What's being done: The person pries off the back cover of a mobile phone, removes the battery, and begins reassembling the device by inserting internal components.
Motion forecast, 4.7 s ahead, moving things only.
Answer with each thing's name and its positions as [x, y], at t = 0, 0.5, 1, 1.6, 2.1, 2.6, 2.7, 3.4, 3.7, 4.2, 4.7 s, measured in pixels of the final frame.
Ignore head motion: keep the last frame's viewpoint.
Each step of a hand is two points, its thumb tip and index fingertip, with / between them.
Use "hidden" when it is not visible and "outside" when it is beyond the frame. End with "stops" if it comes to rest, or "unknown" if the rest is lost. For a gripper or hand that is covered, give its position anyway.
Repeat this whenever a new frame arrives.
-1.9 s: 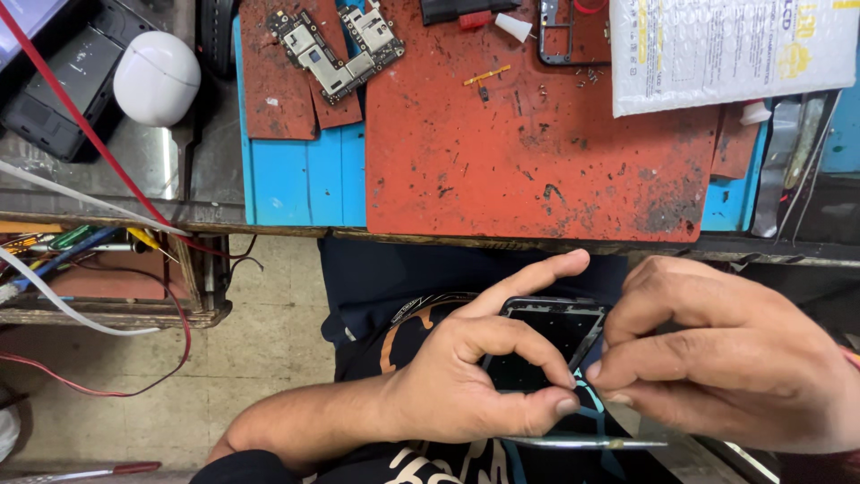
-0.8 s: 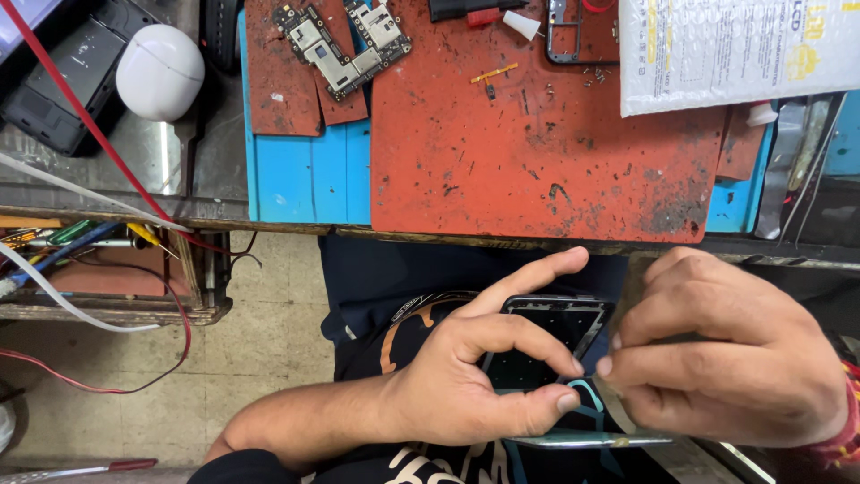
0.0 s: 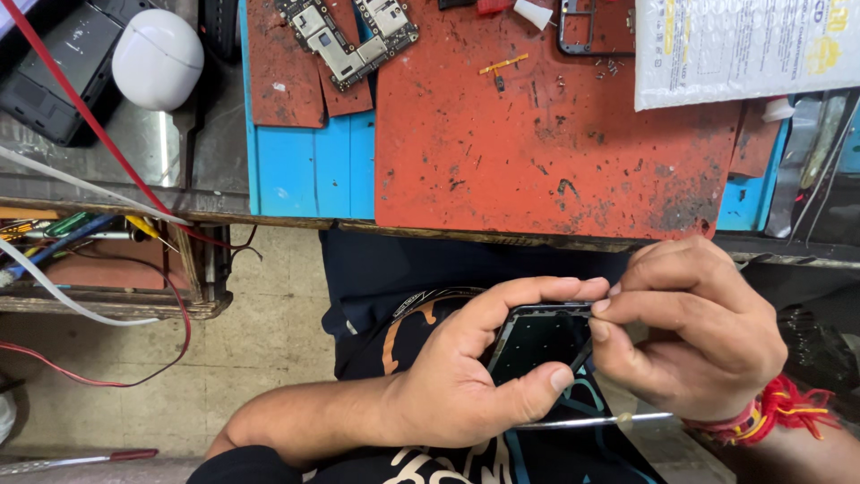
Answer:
opened black smartphone: [540, 343] [539, 343] [540, 343] [542, 340] [543, 339] [557, 355] [560, 357] stops
left hand: [561, 380]/[575, 297] [559, 378]/[574, 301] [560, 375]/[574, 301] [559, 371]/[577, 302] [555, 357]/[580, 302] [547, 342]/[585, 304] [546, 342]/[588, 302] [551, 343]/[587, 308] stops
right hand: [592, 309]/[610, 297] [594, 307]/[609, 298] [593, 307]/[611, 298] [593, 311]/[614, 299] [589, 311]/[608, 307] [589, 314]/[610, 308] [589, 315]/[610, 309] [588, 313]/[608, 313] [589, 318]/[608, 314] [584, 322]/[606, 318] [584, 326]/[608, 308]

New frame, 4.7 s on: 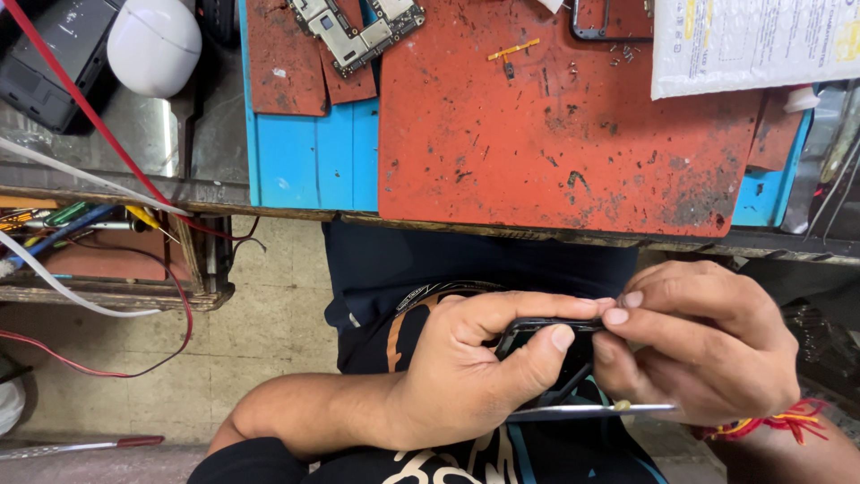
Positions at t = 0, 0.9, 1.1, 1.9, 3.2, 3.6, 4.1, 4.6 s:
left hand: [563, 337]/[593, 311] [567, 347]/[596, 318] [568, 347]/[594, 321] [567, 348]/[593, 323] [568, 357]/[586, 330] [568, 358]/[589, 328] [567, 355]/[585, 326] [564, 360]/[585, 320]
right hand: [593, 323]/[619, 305] [593, 329]/[614, 316] [586, 330]/[611, 320] [578, 346]/[610, 330] [593, 335]/[613, 320] [592, 329]/[617, 315] [588, 331]/[614, 309] [583, 327]/[609, 316]

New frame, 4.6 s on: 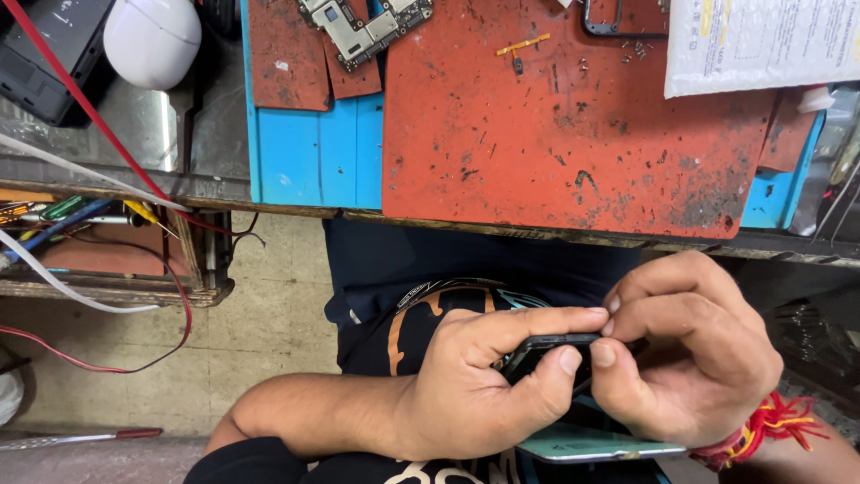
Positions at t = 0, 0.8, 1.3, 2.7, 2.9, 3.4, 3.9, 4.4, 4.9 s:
left hand: [573, 362]/[594, 322] [569, 353]/[590, 322] [572, 356]/[593, 323] [568, 354]/[588, 323] [566, 354]/[586, 325] [566, 355]/[584, 321] [564, 353]/[586, 321] stops
right hand: [593, 329]/[620, 318] [591, 333]/[615, 318] [592, 333]/[620, 320] [600, 331]/[618, 317] [597, 328]/[616, 314] [590, 335]/[613, 321] [582, 342]/[613, 330] [577, 349]/[611, 334] [581, 353]/[617, 335]

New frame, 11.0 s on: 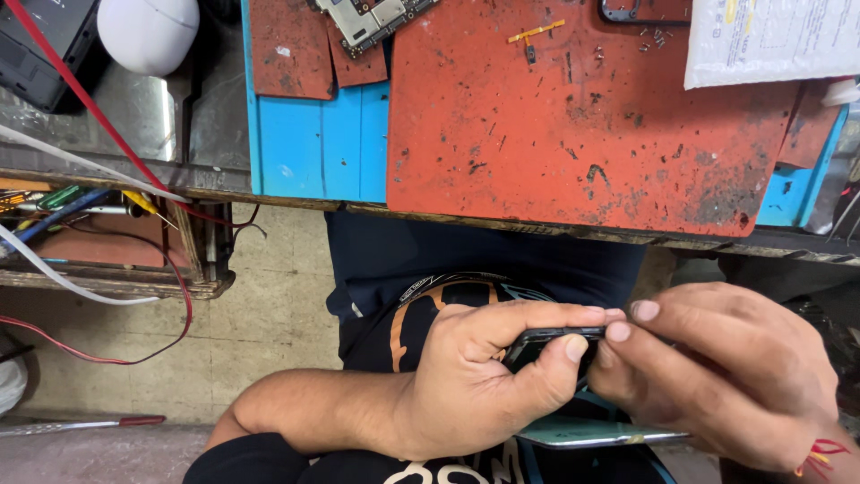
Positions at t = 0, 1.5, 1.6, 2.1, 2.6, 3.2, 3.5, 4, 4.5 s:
opened black smartphone: [580, 366] [546, 361] [545, 361] [540, 362] stops
left hand: [581, 352]/[597, 324] [589, 366]/[591, 339] [587, 363]/[591, 336] [580, 364]/[585, 338] [583, 366]/[587, 336] [582, 365]/[581, 340] [583, 365]/[579, 343] [590, 373]/[582, 350] [582, 367]/[570, 356]
right hand: [599, 346]/[623, 328] [592, 343]/[623, 334] [595, 350]/[627, 336] [597, 346]/[613, 342] [604, 334]/[622, 319] [602, 342]/[624, 329] [598, 345]/[619, 331] stops

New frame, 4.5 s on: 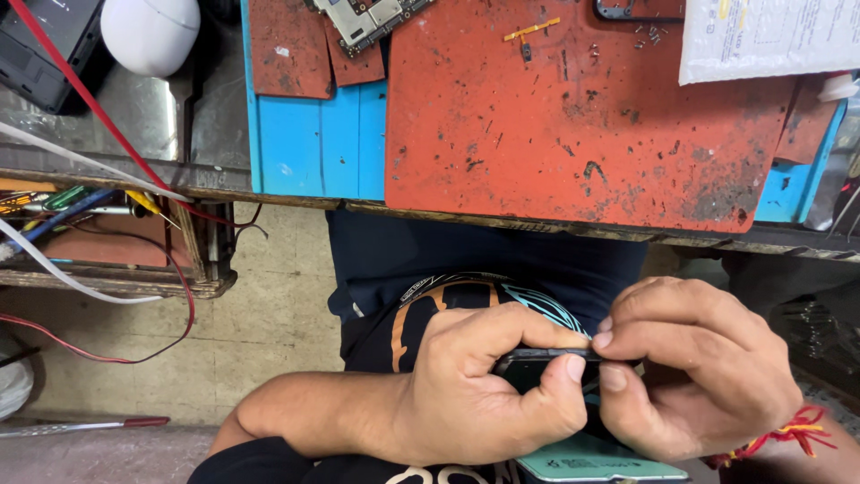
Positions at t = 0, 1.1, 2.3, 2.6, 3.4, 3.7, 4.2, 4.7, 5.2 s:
opened black smartphone: [540, 368] [543, 373] [582, 378] [581, 378] [583, 376] [584, 376] [581, 374] [579, 366] [578, 364]
left hand: [580, 367]/[568, 356] [580, 373]/[574, 346] [572, 373]/[583, 338] [570, 368]/[581, 338] [578, 366]/[581, 338] [575, 372]/[582, 339] [573, 359]/[577, 331] [572, 351]/[578, 323] [571, 347]/[583, 319]
right hand: [601, 348]/[612, 326] [595, 351]/[608, 333] [604, 348]/[614, 330] [603, 351]/[613, 330] [597, 340]/[615, 324] [600, 344]/[616, 326] [606, 344]/[612, 322] [592, 332]/[607, 313] [594, 332]/[610, 313]

